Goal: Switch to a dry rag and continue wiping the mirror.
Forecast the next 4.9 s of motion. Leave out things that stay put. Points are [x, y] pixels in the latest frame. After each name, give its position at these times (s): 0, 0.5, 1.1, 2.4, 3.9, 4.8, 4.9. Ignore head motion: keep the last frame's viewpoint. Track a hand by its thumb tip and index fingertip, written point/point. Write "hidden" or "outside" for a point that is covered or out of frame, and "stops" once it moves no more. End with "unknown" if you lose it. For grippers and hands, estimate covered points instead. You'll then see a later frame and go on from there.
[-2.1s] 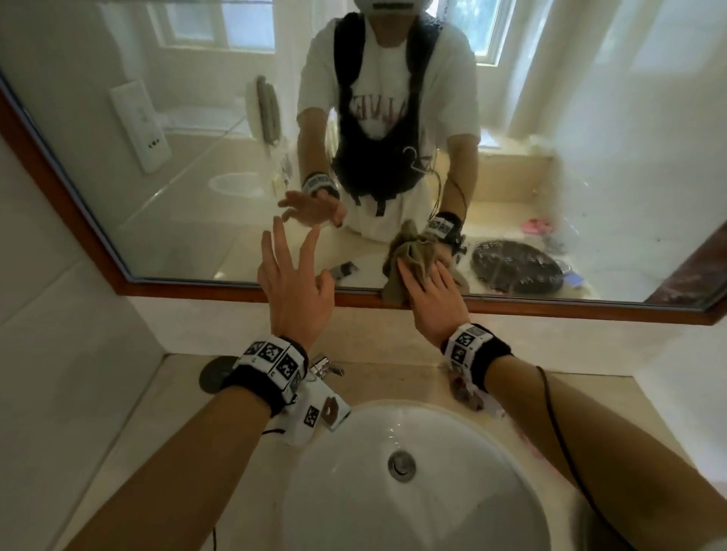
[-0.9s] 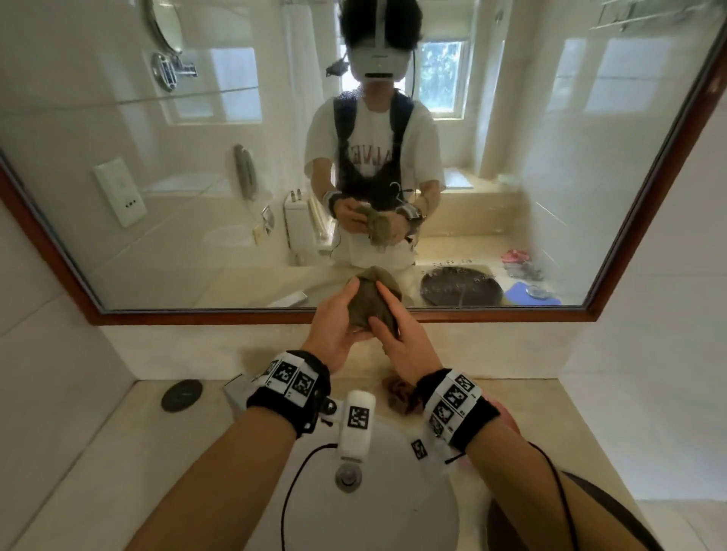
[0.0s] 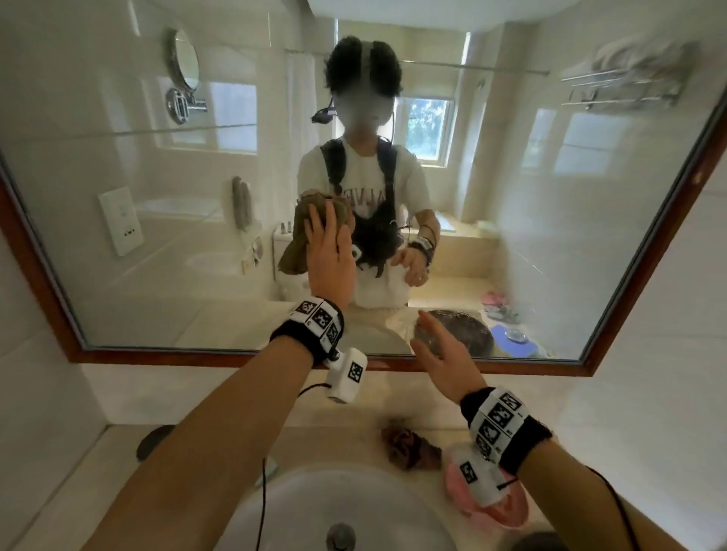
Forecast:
olive-green rag: [312, 233] [354, 232] [418, 224] [461, 250] [514, 286] [557, 256] [553, 272]
left hand: [334, 230]/[327, 212] [377, 252]/[383, 219] [445, 245]/[450, 210] [482, 273]/[492, 240] [528, 315]/[548, 286] [573, 285]/[594, 254] [564, 302]/[591, 270]
right hand: [412, 339]/[420, 310] [436, 306]/[443, 275] [501, 233]/[519, 193] [510, 300]/[514, 268] [542, 309]/[563, 273] [570, 305]/[600, 272] [577, 309]/[609, 276]

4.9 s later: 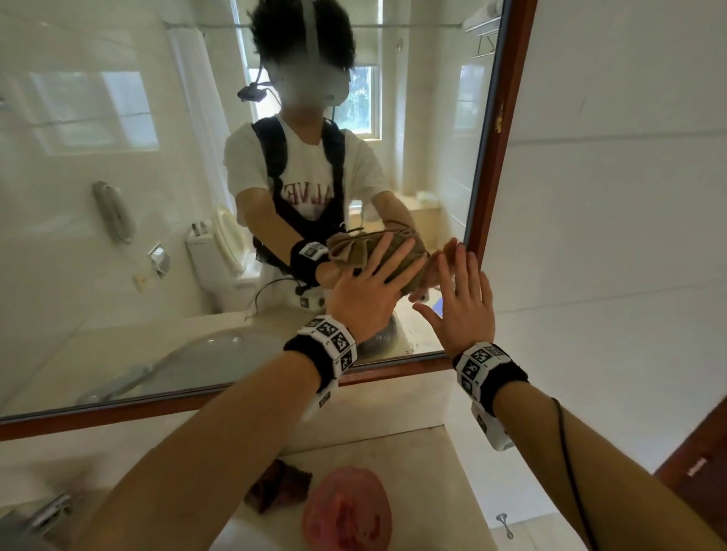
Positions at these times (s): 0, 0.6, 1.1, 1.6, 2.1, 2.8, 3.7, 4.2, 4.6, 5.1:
olive-green rag: [381, 260] [410, 211] [408, 278] [413, 252] [388, 292] [238, 290] [109, 348] [119, 366] [207, 352] [266, 343]
left hand: [400, 295]/[419, 253] [434, 243]/[449, 201] [419, 308]/[448, 272] [433, 281]/[444, 239] [404, 319]/[421, 285] [272, 316]/[272, 275] [151, 364]/[138, 327] [161, 384]/[151, 346] [246, 374]/[238, 335] [292, 368]/[295, 329]
right hand: [415, 301]/[445, 256] [461, 306]/[469, 259] [458, 304]/[466, 261] [449, 317]/[465, 266] [410, 327]/[429, 282] [282, 315]/[293, 268] [207, 374]/[192, 323] [225, 383]/[206, 334] [288, 369]/[273, 316] [332, 361]/[321, 304]

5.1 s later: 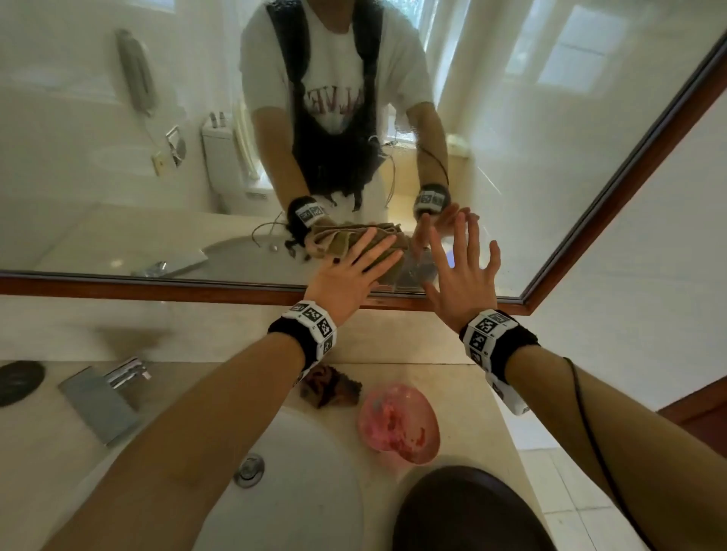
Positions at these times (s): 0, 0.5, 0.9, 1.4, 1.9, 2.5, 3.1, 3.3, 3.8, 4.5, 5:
olive-green rag: [360, 253] [277, 258] [331, 252] [439, 263] [352, 259] [434, 250] [459, 266] [428, 264] [464, 245] [487, 272] [540, 209]
left hand: [381, 285]/[396, 245] [300, 286]/[312, 249] [354, 281]/[369, 240] [439, 290]/[476, 258] [359, 289]/[388, 260] [449, 281]/[471, 244] [450, 290]/[493, 267] [429, 292]/[463, 264] [472, 279]/[504, 244] [485, 297]/[524, 275] [554, 244]/[582, 205]
right hand: [422, 285]/[435, 224] [391, 286]/[407, 223] [431, 289]/[461, 235] [516, 302]/[556, 257] [469, 296]/[498, 244] [498, 296]/[544, 255] [523, 313]/[553, 268] [521, 308]/[549, 266] [548, 282]/[594, 237] [560, 273]/[595, 224] [568, 274]/[594, 225]

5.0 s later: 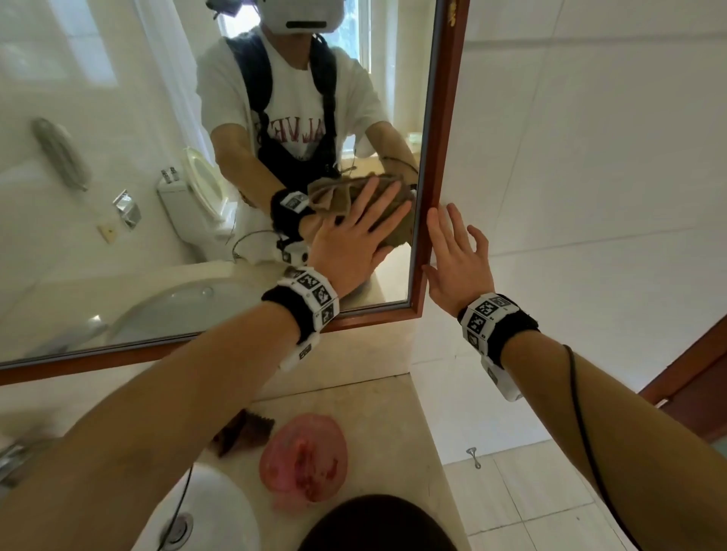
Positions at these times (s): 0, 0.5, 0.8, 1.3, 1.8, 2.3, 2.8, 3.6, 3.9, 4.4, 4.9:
olive-green rag: [365, 211] [374, 259] [356, 279] [250, 258] [110, 224] outside outside [21, 377] [39, 417] outside outside
left hand: [394, 243]/[404, 198] [380, 289]/[409, 253] [352, 306]/[390, 281] [273, 291]/[287, 251] [158, 258]/[150, 206] [27, 256]/[9, 208] outside [51, 393]/[57, 355] [13, 410]/[40, 394] outside/[2, 453] outside/[56, 480]
right hand: [428, 269]/[434, 214] [432, 266]/[436, 213] [419, 267]/[435, 215] [315, 264]/[320, 203] [185, 257]/[173, 185] [111, 277]/[84, 204] [96, 327]/[71, 263] [69, 410]/[95, 396] [49, 464]/[68, 449] outside/[28, 478] outside/[86, 535]

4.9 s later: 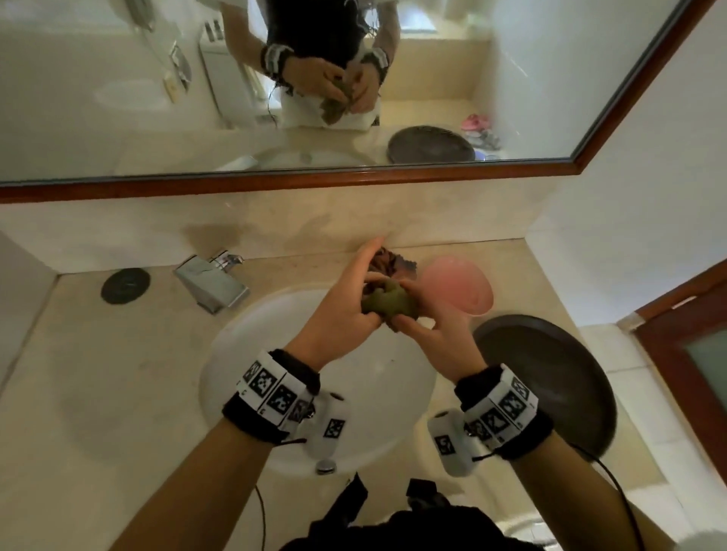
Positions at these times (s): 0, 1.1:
olive-green rag: [390, 302] [547, 356]
left hand: [382, 313]/[382, 237] [529, 351]/[515, 323]
right hand: [392, 318]/[394, 284] [553, 354]/[554, 340]

